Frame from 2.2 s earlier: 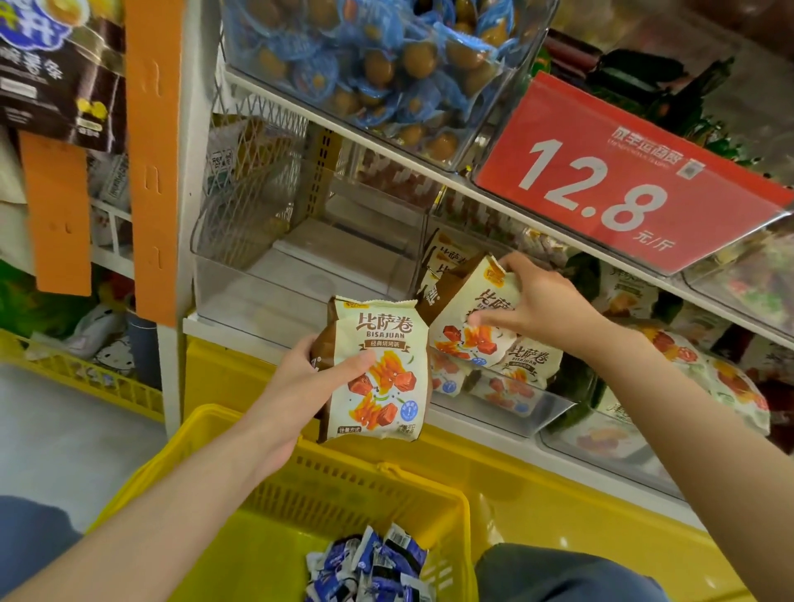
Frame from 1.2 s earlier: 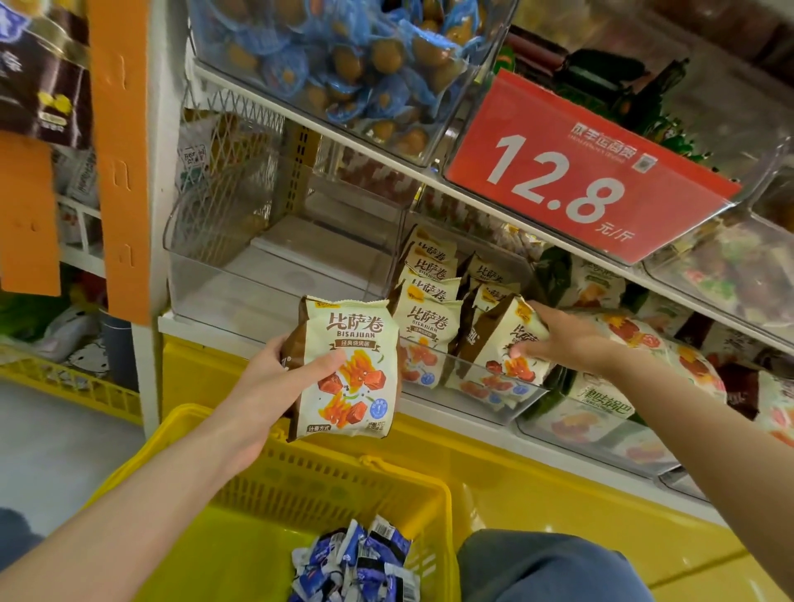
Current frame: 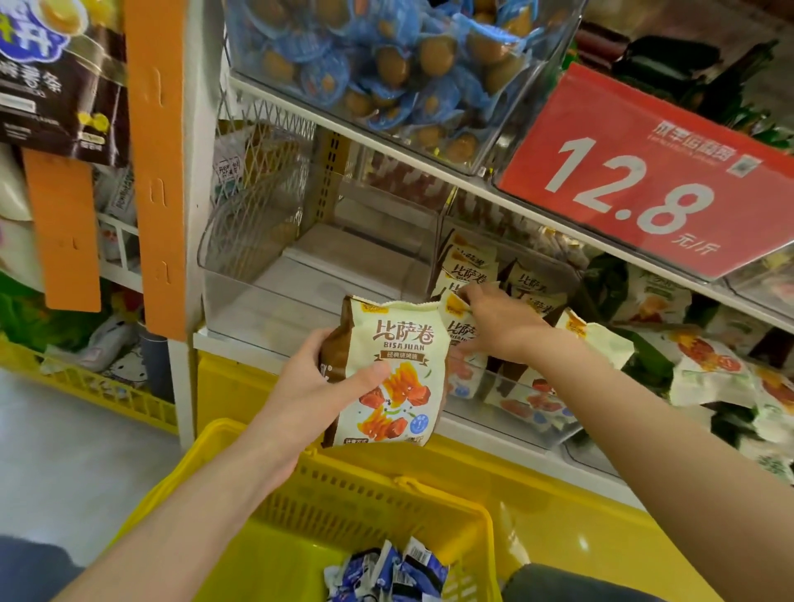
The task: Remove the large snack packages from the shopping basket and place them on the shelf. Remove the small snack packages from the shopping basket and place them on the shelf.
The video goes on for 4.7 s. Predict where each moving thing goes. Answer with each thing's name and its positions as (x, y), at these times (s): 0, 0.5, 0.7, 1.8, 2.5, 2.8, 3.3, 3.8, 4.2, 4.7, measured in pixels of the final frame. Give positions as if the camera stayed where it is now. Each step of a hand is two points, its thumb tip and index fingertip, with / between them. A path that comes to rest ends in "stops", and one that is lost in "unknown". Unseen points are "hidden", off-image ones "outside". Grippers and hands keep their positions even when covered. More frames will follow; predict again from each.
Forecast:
cream and brown pizza roll bag: (391, 370) (447, 410) (513, 313) (496, 342) (479, 346) stops
left hand: (392, 368)/(365, 330) (448, 414)/(431, 363) (410, 324)/(406, 298) (513, 307)/(527, 261) (500, 312)/(506, 279) (359, 399)/(360, 382) (146, 523)/(149, 490) (156, 534)/(155, 492) outside/(374, 601) outside
right hand: (448, 345)/(457, 287) (442, 444)/(438, 355) (517, 343)/(530, 268) (550, 298)/(563, 266) (566, 336)/(586, 301) (497, 455)/(484, 444) outside/(409, 579) (418, 601)/outside outside outside

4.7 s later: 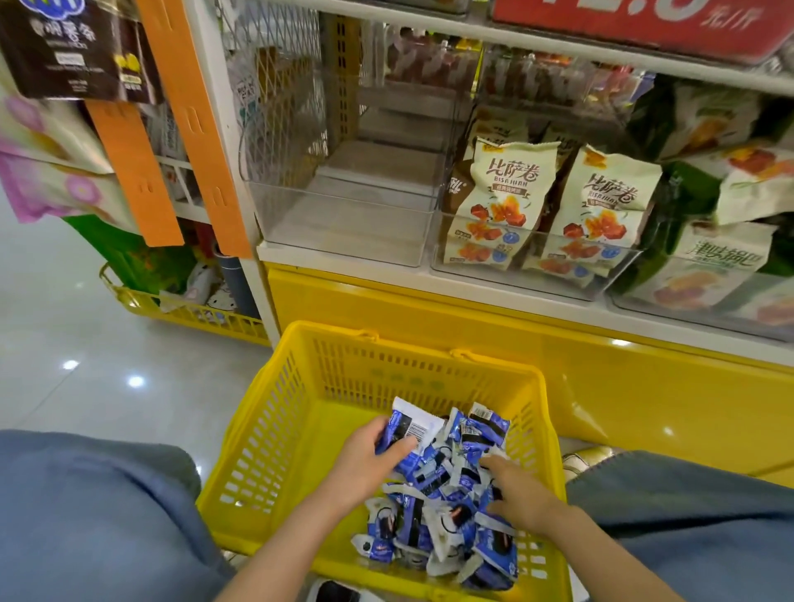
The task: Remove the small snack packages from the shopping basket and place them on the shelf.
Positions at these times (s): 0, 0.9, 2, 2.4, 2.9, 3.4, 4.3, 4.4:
small blue cookie packet: (409, 431) (408, 408) (445, 394) (413, 325) (275, 203) (238, 164) (248, 158) (254, 164)
small blue cookie packet: hidden (509, 499) (479, 413) (457, 355) (341, 144) (346, 138) (339, 146) (339, 146)
left hand: (416, 436)/(415, 428) (417, 395)/(416, 402) (479, 390)/(468, 396) (436, 341)/(427, 324) (272, 200)/(259, 171) (223, 157)/(211, 141) (226, 141)/(224, 123) (231, 148)/(231, 130)
right hand: (482, 503)/(478, 450) (511, 514)/(491, 471) (493, 379)/(495, 400) (457, 353)/(458, 344) (348, 142)/(356, 150) (347, 136)/(352, 139) (310, 122)/(325, 116) (287, 101)/(297, 115)

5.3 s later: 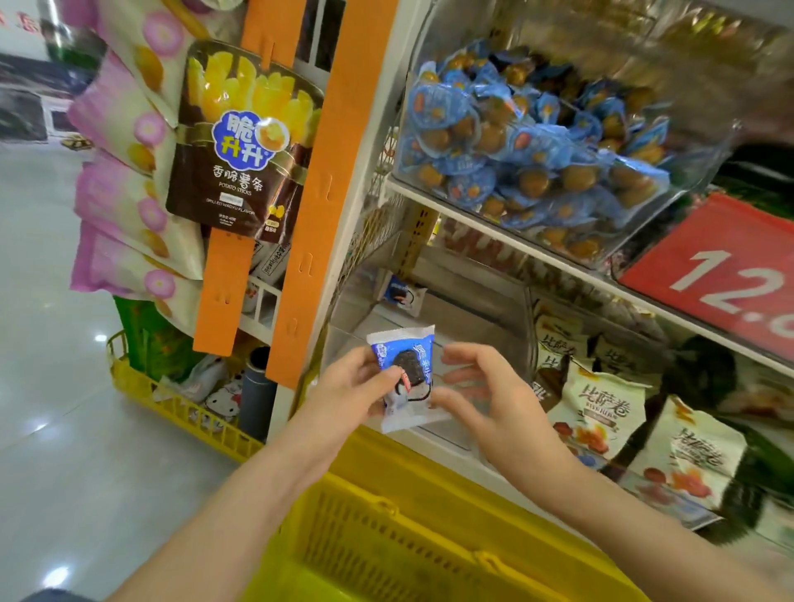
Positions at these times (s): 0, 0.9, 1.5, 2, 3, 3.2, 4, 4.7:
small blue cookie packet: (407, 376) (448, 310) (434, 309) stops
small blue cookie packet: hidden hidden hidden hidden hidden outside outside (477, 413)
small blue cookie packet: hidden hidden hidden hidden outside outside outside (397, 428)
left hand: (400, 368)/(410, 349) (386, 338)/(386, 350) (381, 341)/(377, 355) (383, 343)/(385, 348) outside outside outside (415, 428)/(408, 404)
right hand: (426, 389)/(436, 349) (441, 307)/(449, 298) (433, 307)/(438, 292) (420, 293)/(424, 291) outside outside outside (465, 414)/(485, 386)

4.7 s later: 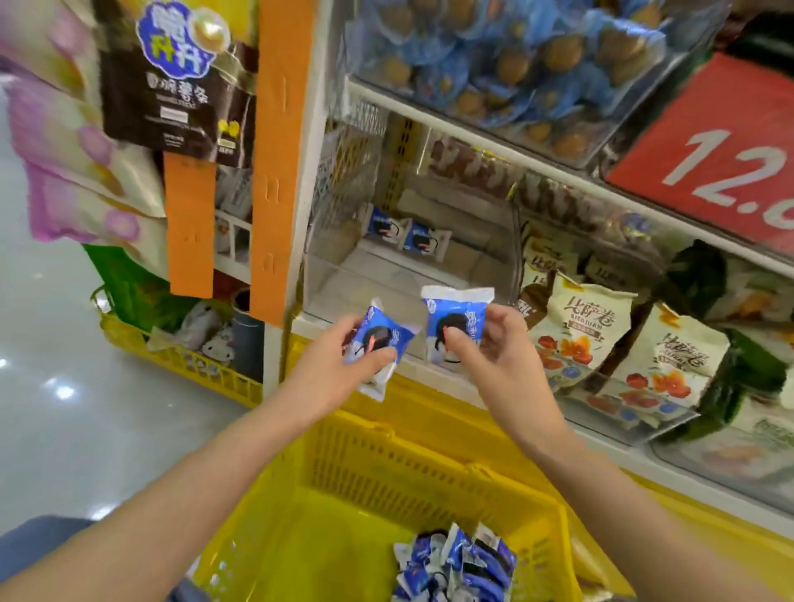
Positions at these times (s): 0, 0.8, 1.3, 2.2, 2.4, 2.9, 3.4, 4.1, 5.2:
small blue cookie packet: (454, 325) (455, 252) (449, 253) (457, 255) stops
small blue cookie packet: (376, 348) (322, 262) (315, 254) (362, 274) (377, 275) (381, 300) (395, 235) (377, 230) (381, 232)
left hand: (396, 348)/(389, 327) (345, 262)/(333, 245) (332, 249)/(324, 233) (372, 288)/(361, 262) (392, 294)/(366, 261) (365, 262)/(376, 269) (342, 263)/(349, 273) (341, 268)/(348, 274) (420, 482)/(423, 463)
right hand: (445, 330)/(464, 302) (446, 253)/(463, 241) (450, 245)/(458, 234) (379, 251)/(378, 252) (380, 282)/(371, 283) (384, 305)/(380, 286) (392, 228)/(404, 223) (378, 226)/(381, 216) (479, 532)/(473, 514)

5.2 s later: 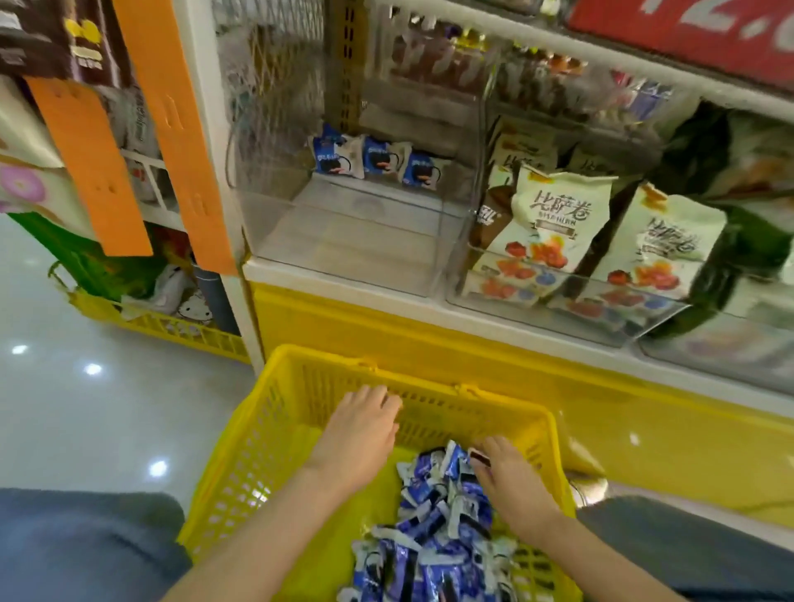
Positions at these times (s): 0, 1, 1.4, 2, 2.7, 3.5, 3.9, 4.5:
small blue cookie packet: hidden (470, 470) (461, 453) (426, 436) (390, 227) (394, 172) (377, 172) (379, 169)
small blue cookie packet: hidden (428, 516) (418, 477) (381, 390) (309, 239) (259, 194) (268, 201) (309, 219)
left hand: (402, 414)/(406, 395) (427, 502)/(426, 500) (425, 453)/(432, 453) (397, 382)/(391, 374) (305, 220)/(300, 207) (252, 179)/(247, 174) (260, 185)/(248, 175) (292, 194)/(290, 176)
right hand: (470, 451)/(465, 435) (465, 462)/(472, 455) (468, 454)/(448, 457) (411, 426)/(409, 425) (359, 233)/(378, 222) (389, 166)/(397, 155) (356, 137)/(371, 131) (302, 206)/(273, 182)

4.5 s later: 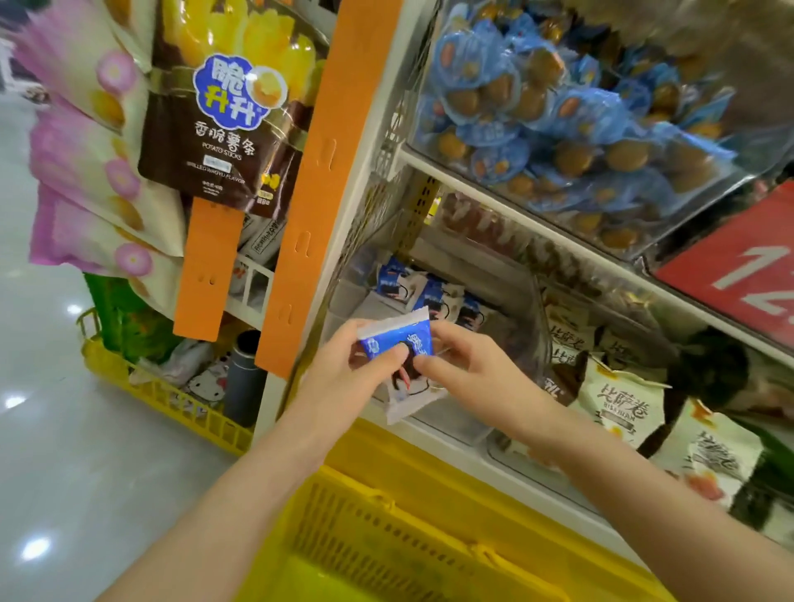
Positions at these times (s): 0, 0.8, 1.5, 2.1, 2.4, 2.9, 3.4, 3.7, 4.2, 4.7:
small blue cookie packet: (404, 362) (482, 317) (467, 319) stops
small blue cookie packet: hidden hidden hidden hidden hidden hidden outside outside outside (481, 549)
small blue cookie packet: hidden hidden hidden hidden hidden hidden outside outside outside (428, 498)
left hand: (404, 344)/(401, 325) (409, 341)/(406, 341) (403, 337)/(400, 343) (399, 340)/(397, 342) (407, 384)/(413, 357) outside outside outside outside (443, 501)/(442, 491)
right hand: (409, 355)/(392, 331) (476, 312)/(487, 299) (467, 328)/(476, 304) (443, 348)/(440, 331) (488, 472)/(484, 427) outside outside outside outside (472, 569)/(467, 550)

